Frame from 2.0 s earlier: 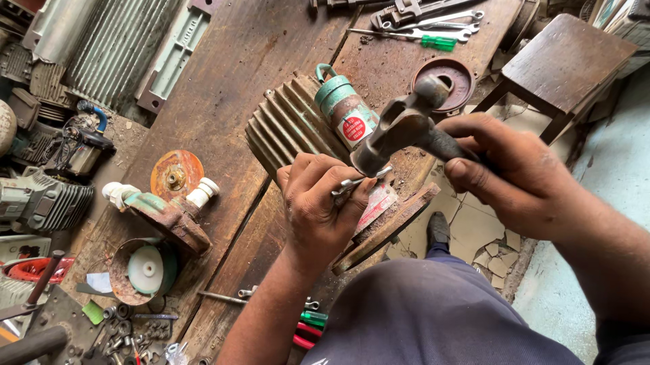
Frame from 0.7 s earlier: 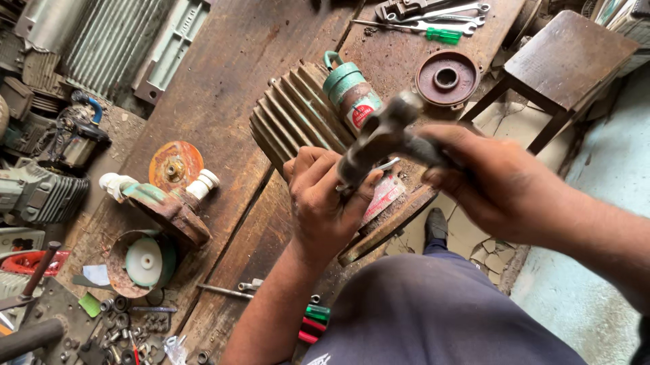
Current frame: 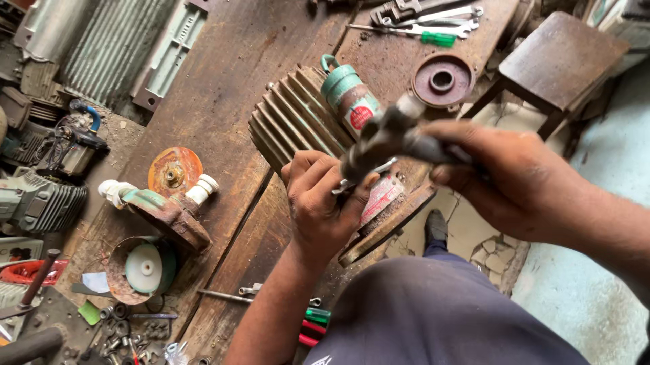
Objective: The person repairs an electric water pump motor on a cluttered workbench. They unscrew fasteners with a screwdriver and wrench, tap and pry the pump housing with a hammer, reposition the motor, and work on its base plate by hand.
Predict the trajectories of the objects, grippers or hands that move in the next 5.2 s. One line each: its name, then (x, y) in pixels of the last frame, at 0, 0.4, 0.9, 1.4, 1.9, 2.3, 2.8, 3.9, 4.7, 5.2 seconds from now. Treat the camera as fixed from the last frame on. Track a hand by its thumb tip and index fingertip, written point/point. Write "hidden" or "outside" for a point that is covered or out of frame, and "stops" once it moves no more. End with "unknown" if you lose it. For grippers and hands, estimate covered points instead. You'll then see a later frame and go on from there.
ball-peen hammer: (427, 148) (418, 149) (439, 128) (430, 140) (404, 162) (429, 137) (425, 146) (415, 160) (411, 174) (480, 139)
small steel spanner: (368, 175) (370, 173) (363, 177) (364, 179) (361, 181) (359, 183) (358, 183) (355, 189) (345, 210) (373, 187)
left hand: (374, 178)/(362, 170) (371, 180)/(362, 177) (372, 178)/(363, 173) (370, 181)/(361, 172) (362, 186)/(348, 183) (344, 197)/(332, 190) (340, 195)/(330, 195) (340, 198)/(332, 198) (345, 204)/(335, 200) (361, 210)/(348, 218)
right hand: (437, 177)/(426, 135) (434, 175)/(425, 132) (441, 168)/(421, 134) (431, 180)/(419, 143) (428, 184)/(415, 149) (438, 172)/(427, 130) (430, 171)/(421, 138) (425, 188)/(409, 149) (437, 186)/(425, 155) (487, 155)/(472, 138)

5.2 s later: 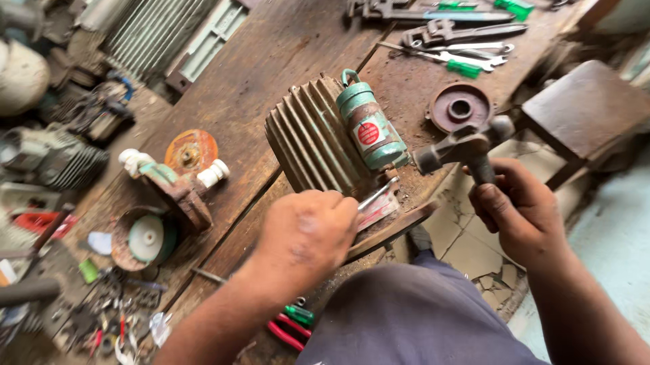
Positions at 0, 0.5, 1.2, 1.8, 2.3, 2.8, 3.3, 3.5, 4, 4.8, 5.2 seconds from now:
ball-peen hammer: (481, 172) (458, 153) (437, 149) (469, 165) (467, 166) (471, 163) (478, 172) (484, 179) (496, 183) (475, 176) (445, 173)
small steel spanner: (370, 200) (362, 210) (369, 194) hidden hidden hidden hidden hidden (387, 149) (383, 166) (385, 168)
finned pump motor with green capacitor: (343, 157) (342, 155) (353, 137) (342, 143) (348, 146) (346, 140) (344, 147) (342, 149) (348, 157) stops
left hand: (355, 219)/(341, 225) (342, 240)/(336, 241) (352, 230)/(349, 214) (411, 157)/(407, 152) (403, 162)/(396, 145) (407, 174)/(408, 154) (412, 166)/(411, 148) (409, 166)/(407, 146) (399, 164)/(389, 150) (400, 184)/(338, 90) (405, 181)/(339, 89)
right hand: (485, 189)/(474, 170) (463, 167)/(455, 149) (443, 162)/(432, 150) (473, 181)/(464, 166) (472, 180)/(463, 167) (476, 178)/(467, 162) (478, 189)/(470, 167) (485, 196)/(477, 174) (501, 198)/(487, 178) (480, 173)/(454, 168) (453, 163)/(428, 166)

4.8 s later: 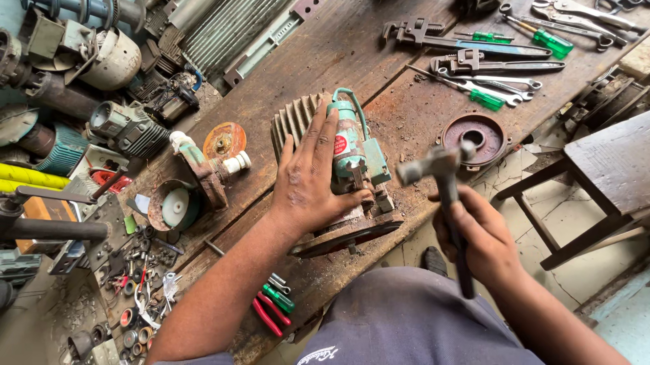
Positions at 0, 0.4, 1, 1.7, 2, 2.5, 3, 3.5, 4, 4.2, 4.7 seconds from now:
ball-peen hammer: (451, 208) (418, 199) (428, 191) (390, 194) (423, 189) (481, 190) (445, 178) (441, 178) (396, 143) (387, 136) (401, 144)
small steel spanner: (360, 182) (359, 184) (358, 183) (327, 196) (339, 196) (345, 196) (336, 218) (333, 224) (314, 227) (323, 216) (445, 171)
left hand: (374, 202)/(329, 110) (377, 200)/(329, 109) (379, 197)/(333, 108) (375, 197)/(333, 111) (372, 202)/(327, 117) (328, 217)/(325, 212) (314, 234)/(316, 222) (307, 249)/(311, 234) (298, 257)/(292, 234) (321, 236)/(317, 231) (434, 205)/(421, 185)
right hand: (455, 206)/(434, 197) (425, 191)/(405, 190) (426, 202)/(412, 195) (408, 205)/(408, 185) (429, 208)/(427, 188) (480, 200)/(473, 190) (449, 188)/(443, 182) (440, 185)/(438, 183) (405, 154)/(395, 134) (394, 153)/(391, 139) (443, 181)/(417, 179)

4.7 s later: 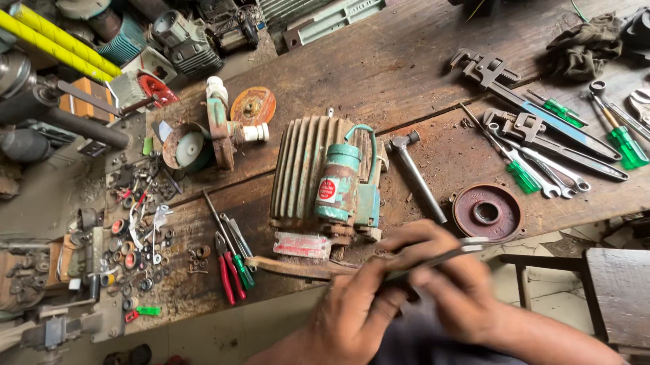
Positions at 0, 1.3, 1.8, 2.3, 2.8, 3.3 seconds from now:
small steel spanner: (427, 264) (387, 244) (386, 243) (384, 242) (381, 243) (362, 241)
left hand: (398, 294)/(398, 265) (302, 254)/(300, 254) stops
right hand: (420, 272)/(398, 255) (391, 251)/(385, 236) (393, 292)/(368, 259) (395, 249)/(388, 240) (395, 248)/(388, 241) (386, 249)/(364, 234)

